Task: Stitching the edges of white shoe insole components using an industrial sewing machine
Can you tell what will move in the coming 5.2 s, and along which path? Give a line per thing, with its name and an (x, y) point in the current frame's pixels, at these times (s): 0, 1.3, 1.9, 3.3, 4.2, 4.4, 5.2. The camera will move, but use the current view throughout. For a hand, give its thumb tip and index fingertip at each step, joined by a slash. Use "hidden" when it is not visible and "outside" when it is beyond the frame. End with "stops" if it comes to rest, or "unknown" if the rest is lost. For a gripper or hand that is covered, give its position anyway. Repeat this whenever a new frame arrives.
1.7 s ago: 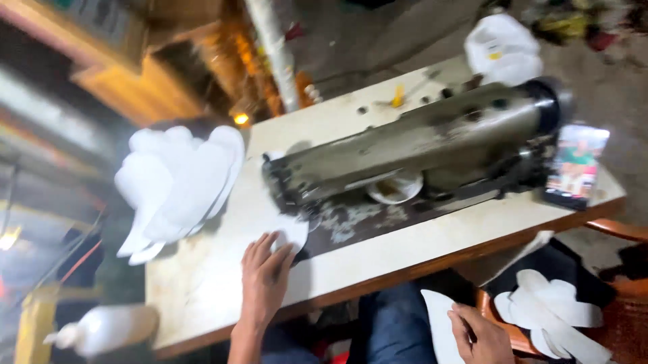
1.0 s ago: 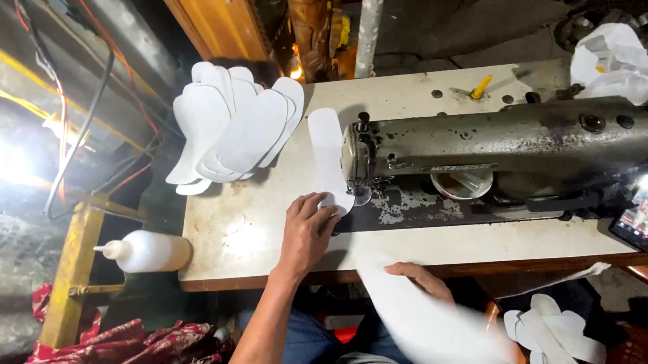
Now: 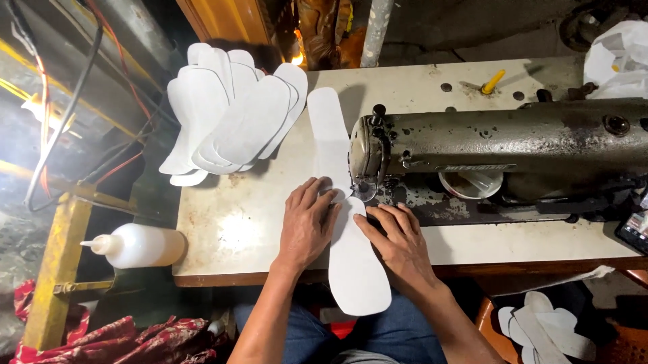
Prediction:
white shoe insole: (330, 142) (267, 83) (230, 91) (236, 93) stops
white shoe insole: (355, 257) (358, 230) (360, 218) (356, 203) (358, 196) (357, 193) (351, 192)
left hand: (338, 206)/(336, 193) (252, 149)/(257, 140) (255, 159)/(249, 135) (368, 263)/(354, 225) (365, 250)/(349, 210) (364, 245)/(347, 206) (357, 234)/(344, 194)
right hand: (373, 236)/(356, 219) (374, 240)/(355, 229) (373, 237)/(361, 228) (381, 232)/(371, 215) (382, 226)/(379, 209) (381, 226)/(378, 209) (374, 229)/(371, 211)

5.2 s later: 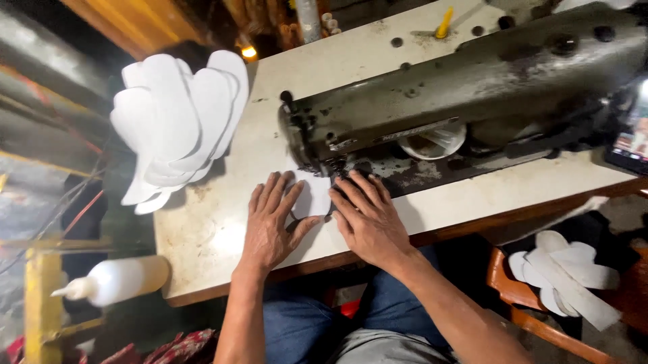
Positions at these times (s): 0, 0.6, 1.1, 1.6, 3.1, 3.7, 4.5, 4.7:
white shoe insole: (307, 180) (316, 179) (311, 182) (287, 148) (267, 179) (272, 203) (304, 210) (304, 216)
left hand: (323, 220)/(304, 183) (319, 208)/(305, 176) (322, 202)/(304, 174) (327, 194)/(305, 170) (320, 208)/(302, 186) (309, 221)/(293, 200) (312, 275)/(303, 253) (308, 285)/(303, 266)

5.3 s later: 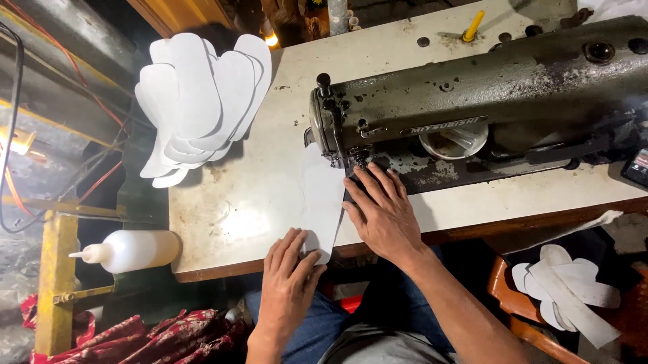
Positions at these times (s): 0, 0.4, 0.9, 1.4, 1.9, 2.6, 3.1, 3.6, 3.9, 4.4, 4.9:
white shoe insole: (322, 202) (324, 200) (329, 195) (329, 185) (334, 184) (326, 176) (323, 170) (317, 160) (315, 156) (335, 176) (329, 175)
left hand: (324, 267)/(319, 255) (332, 263)/(325, 246) (337, 258)/(328, 241) (330, 249)/(328, 226) (333, 240)/(331, 221) (342, 228)/(333, 212) (348, 221)/(336, 200) (344, 213)/(330, 189) (339, 210)/(328, 185) (339, 205)/(331, 177) (332, 197)/(323, 170)
right hand: (346, 205)/(346, 181) (348, 204)/(347, 181) (352, 203)/(348, 181) (356, 203)/(353, 181) (357, 203)/(352, 182) (358, 201)/(352, 181) (357, 201)/(351, 184) (366, 250)/(364, 228) (424, 274)/(423, 254) outside outside

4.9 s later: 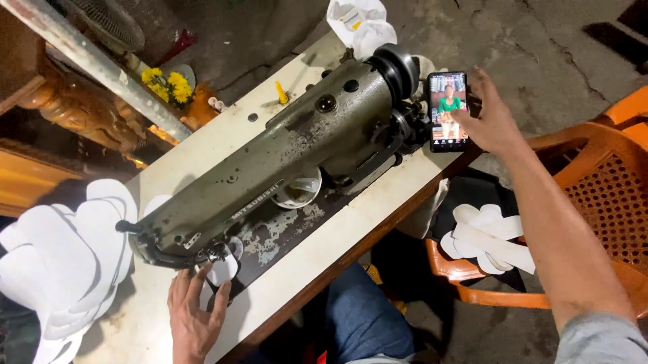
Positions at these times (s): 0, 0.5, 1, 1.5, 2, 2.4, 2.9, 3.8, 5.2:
white shoe insole: (216, 267) (211, 263) (162, 217) (157, 263) (162, 307) (174, 305) (207, 295) (233, 298) (220, 276)
left hand: (227, 285)/(210, 265) (221, 279)/(206, 262) (222, 273)/(211, 257) (223, 278)/(207, 270) (223, 285)/(208, 271) (229, 284)/(213, 267) (243, 299)/(218, 278) (240, 299)/(225, 281) (241, 313)/(216, 280)
right hand: (453, 108)/(476, 67) (482, 103)/(480, 91) (323, 257)/(313, 242) (286, 256)/(281, 241) (284, 251)/(280, 239) (290, 246)/(286, 235) (294, 247)/(288, 235) (289, 251)/(284, 241) (291, 257)/(285, 245)

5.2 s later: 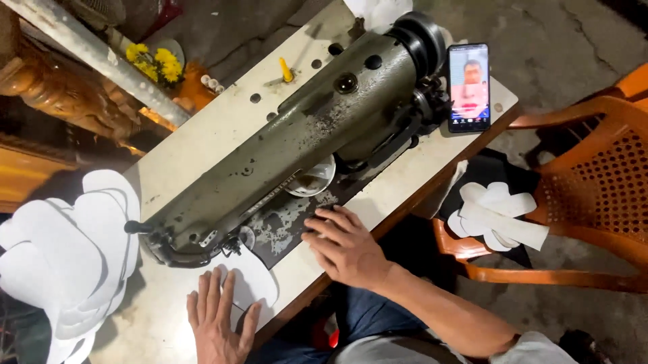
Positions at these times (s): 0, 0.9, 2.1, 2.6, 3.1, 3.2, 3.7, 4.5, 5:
white shoe insole: (235, 269) (230, 270) (224, 258) (221, 261) (169, 267) (170, 276) (184, 302) (226, 298) (234, 292)
left hand: (259, 305)/(231, 273) (241, 295)/(220, 266) (229, 279)/(221, 255) (231, 274)/(218, 247) (239, 281)/(223, 263) (240, 280)/(226, 265) (240, 285)/(227, 266) (250, 300)/(240, 275) (260, 302)/(241, 278)
right hand: (310, 249)/(303, 237) (261, 296)/(258, 271) (257, 292)/(248, 262) (255, 292)/(244, 261) (254, 292)/(244, 260) (253, 291)/(244, 260) (252, 289)/(244, 257) (259, 284)/(248, 258) (258, 281)/(248, 257)

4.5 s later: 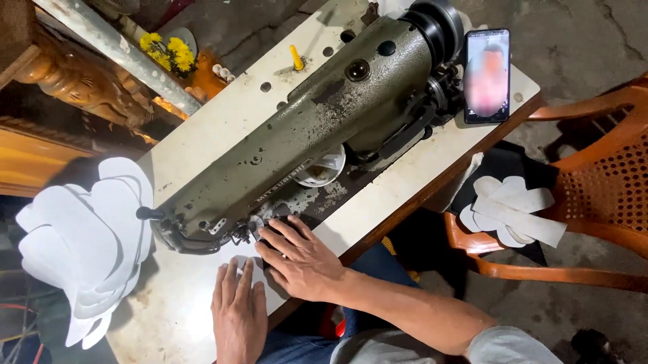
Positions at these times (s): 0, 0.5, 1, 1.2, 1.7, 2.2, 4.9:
white shoe insole: (235, 283) (243, 277) (242, 268) (239, 266) (237, 262) (234, 258) hidden
left hand: (259, 286)/(249, 261) (268, 289)/(250, 264) (273, 296)/(251, 271) (272, 296)/(249, 273) (269, 295)/(247, 272) (272, 291)/(251, 269) unknown

